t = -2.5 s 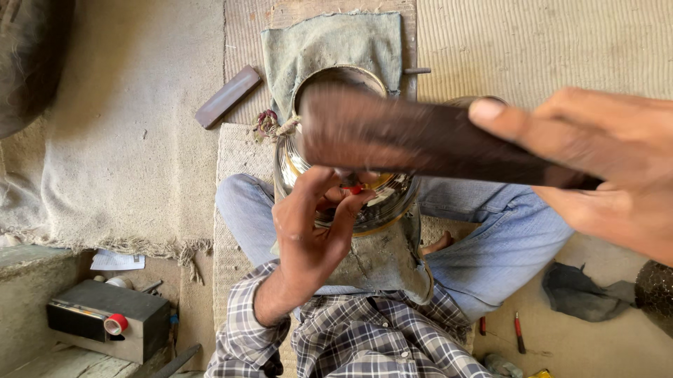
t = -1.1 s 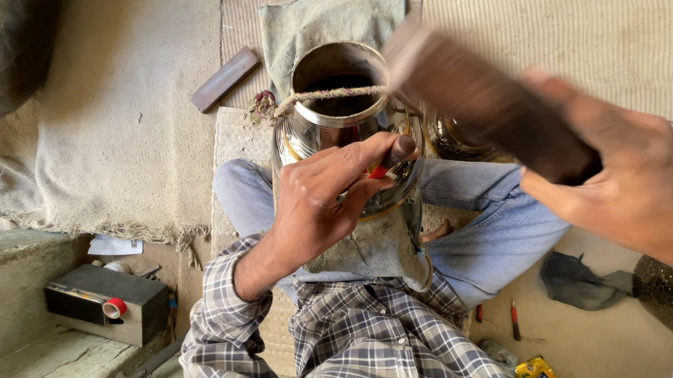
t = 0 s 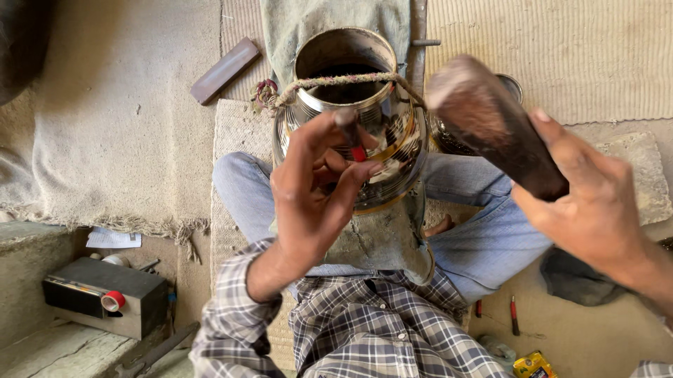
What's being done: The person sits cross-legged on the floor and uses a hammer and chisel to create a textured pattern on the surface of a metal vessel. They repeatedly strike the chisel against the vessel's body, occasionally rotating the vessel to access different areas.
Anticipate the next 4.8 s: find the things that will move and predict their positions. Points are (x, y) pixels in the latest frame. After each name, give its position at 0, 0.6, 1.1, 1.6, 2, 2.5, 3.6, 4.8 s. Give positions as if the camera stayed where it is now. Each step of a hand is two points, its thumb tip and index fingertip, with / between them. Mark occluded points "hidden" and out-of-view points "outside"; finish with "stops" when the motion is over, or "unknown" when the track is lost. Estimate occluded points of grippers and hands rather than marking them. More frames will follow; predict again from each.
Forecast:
dark wooden mallet: (500, 128) (424, 72) (409, 150) (379, 151) (345, 160) (423, 127) (579, 182) (543, 158)
metal chisel with red band: (356, 149) (352, 165) hidden hidden hidden (346, 172) (423, 190) (376, 186)
left hand: (373, 159)/(359, 116) (359, 170)/(337, 139) (348, 184)/(310, 175) (339, 185)/(279, 172) (336, 188)/(287, 180) (353, 176)/(326, 158) (410, 206)/(449, 170) (363, 188)/(388, 161)
right hand: (520, 180)/(539, 113) (537, 128)/(465, 63) (521, 130)/(399, 114) (530, 139)/(385, 126) (529, 145)/(394, 119) (536, 138)/(442, 75) (521, 211)/(545, 188) (493, 213)/(514, 165)

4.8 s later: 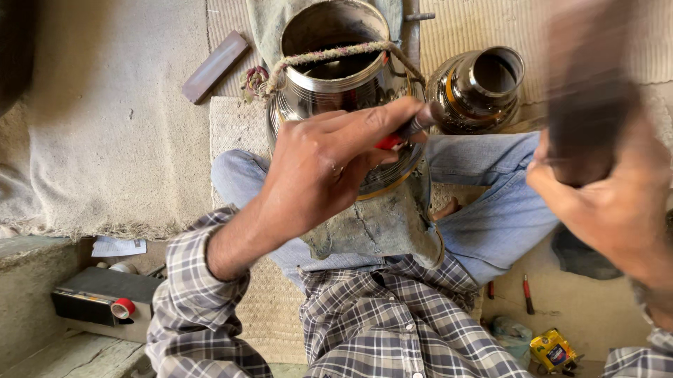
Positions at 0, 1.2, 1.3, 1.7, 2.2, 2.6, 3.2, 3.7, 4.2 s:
dark wooden mallet: (589, 89) (386, 145) (333, 152) (396, 129) (404, 131) (492, 169) (508, 212) (518, 192) (406, 199)
metal chisel with red band: (394, 139) hidden hidden hidden (345, 186) (380, 201) (394, 220) (363, 204) hidden
left hand: (378, 146)/(408, 102) (340, 176)/(288, 158) (340, 185)/(263, 174) (339, 173)/(294, 163) (354, 183)/(330, 179) (369, 196)/(388, 184) (382, 223)/(407, 203) (359, 206)/(371, 197) (349, 207)/(336, 208)
right hand: (528, 166)/(554, 102) (521, 127)/(391, 112) (520, 130)/(395, 119) (544, 132)/(447, 103) (499, 169)/(442, 139) (490, 206)/(487, 166) (464, 222)/(482, 207) (479, 213)/(485, 185) (485, 204)/(422, 190)

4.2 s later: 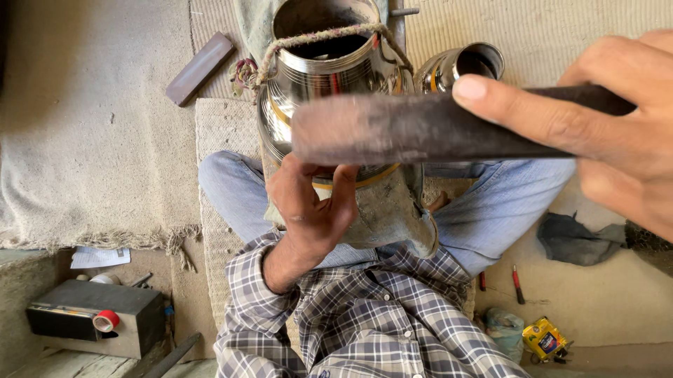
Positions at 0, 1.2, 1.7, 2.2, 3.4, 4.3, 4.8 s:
dark wooden mallet: (447, 126) (633, 84) outside (589, 150) outside (606, 231) (590, 133)
metal chisel with red band: hidden (365, 131) (386, 137) (401, 145) (388, 143) (434, 195) (382, 132)
left hand: (350, 154)/(330, 152) (376, 152)/(366, 95) (390, 161)/(397, 98) (398, 169)/(425, 110) (392, 163)/(394, 106) (412, 198)/(478, 183) (391, 151)/(387, 87)
right hand: (585, 123)/(489, 89) (563, 167)/(618, 109) (642, 154)/(671, 149) (640, 190)/(670, 135) outside (616, 231)/(668, 195) (612, 177)/(646, 118)

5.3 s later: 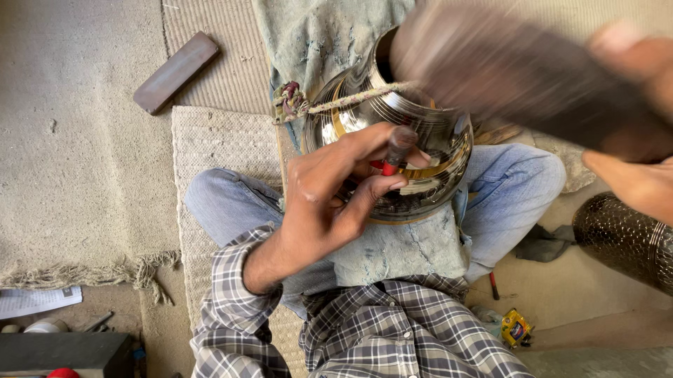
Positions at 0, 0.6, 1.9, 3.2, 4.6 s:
dark wooden mallet: (531, 84) (452, 96) (476, 94) (586, 177) (605, 25)
metal chisel with red band: (391, 164) (365, 174) (380, 161) (438, 171) (361, 156)
left hand: (396, 177)/(395, 126) (379, 178)/(352, 149) (392, 174)/(369, 130) (435, 193)/(489, 167) (374, 165)/(351, 125)
right hand: (595, 137)/(571, 94) (591, 98)/(493, 84) (548, 100)/(490, 82) (546, 213)/(606, 173) (570, 97)/(561, 69)

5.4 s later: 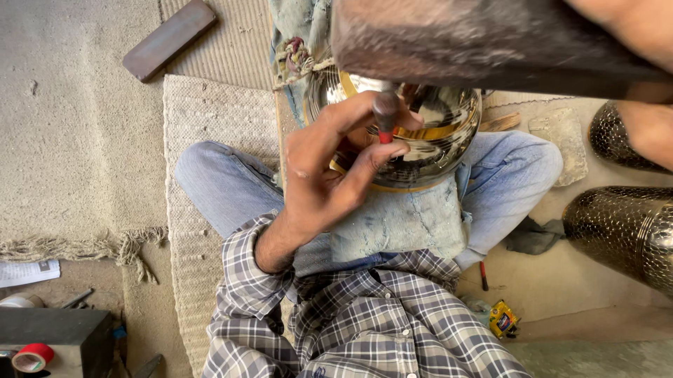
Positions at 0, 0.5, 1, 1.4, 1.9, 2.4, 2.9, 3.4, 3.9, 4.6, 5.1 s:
dark wooden mallet: (494, 44) (518, 90) (642, 197) (597, 135) (621, 107) (549, 42) (451, 110) (464, 198) (436, 270) stops
metal chisel with red band: (385, 131) (414, 140) (454, 177) (443, 123) (431, 146) (369, 133) (365, 158) (218, 133) (191, 63) (211, 82) (224, 98)
large steel vessel with gold bands: (400, 105) (400, 105) (400, 105) (400, 105) (400, 105) (400, 105) (400, 105) (400, 105) (400, 105) (365, 93) (353, 92)
knotted rope: (310, 67) (310, 67) (310, 67) (310, 67) (310, 67) (310, 67) (310, 67) (310, 67) (310, 67) (310, 67) (346, 35)
left hand: (395, 143)/(384, 97) (414, 156)/(435, 116) (434, 179)/(497, 163) (437, 159)/(486, 114) (411, 161)/(448, 119) (386, 142)/(367, 96) (370, 149)/(340, 119) (233, 135)/(212, 107) (220, 59)/(227, 43) (263, 127)/(241, 61) (255, 82)/(256, 73)
right hand: (557, 82)/(552, 60) (590, 115)/(595, 99) (585, 198)/(587, 187) (581, 181)/(599, 157) (603, 148)/(632, 102) (563, 97)/(537, 34) (534, 104)/(502, 30) (441, 216)/(483, 168) (436, 212)/(462, 156) (420, 177)/(447, 90) (417, 68)/(416, 56)

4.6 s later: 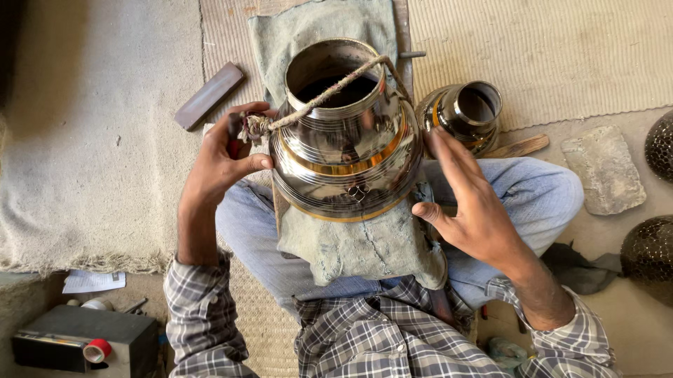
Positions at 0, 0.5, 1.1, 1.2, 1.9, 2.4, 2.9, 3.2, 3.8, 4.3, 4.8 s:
dark wooden mallet: (442, 305) (442, 305) (442, 305) (442, 305) (442, 305) (442, 305) (442, 305) (438, 304) (553, 155) (582, 141) (576, 95)
metal chisel with red band: (234, 131) (247, 142) (253, 155) (267, 158) (258, 188) (253, 203) (225, 225) (225, 203) (312, 171) (337, 169) (339, 164)
knotted rope: (328, 93) (331, 88) (318, 135) (313, 142) (339, 149) stops
left hand: (275, 165)/(261, 111) (271, 128)/(273, 120) (275, 130)/(272, 123) (288, 128)/(277, 123) (272, 165)/(271, 144) (263, 176)/(261, 158) (233, 194)/(248, 186) (241, 215)/(231, 197) (337, 182)/(305, 144) (351, 177)/(326, 138) (352, 173)/(329, 133)
right hand: (415, 207)/(442, 122) (420, 103)/(418, 93) (376, 128)/(373, 125) (366, 126)/(366, 118) (438, 198)/(451, 153) (447, 219)/(446, 166) (457, 210)/(451, 168) (421, 270)/(433, 226) (529, 232)/(542, 166) (520, 233)/(529, 156) (518, 180)/(534, 151)

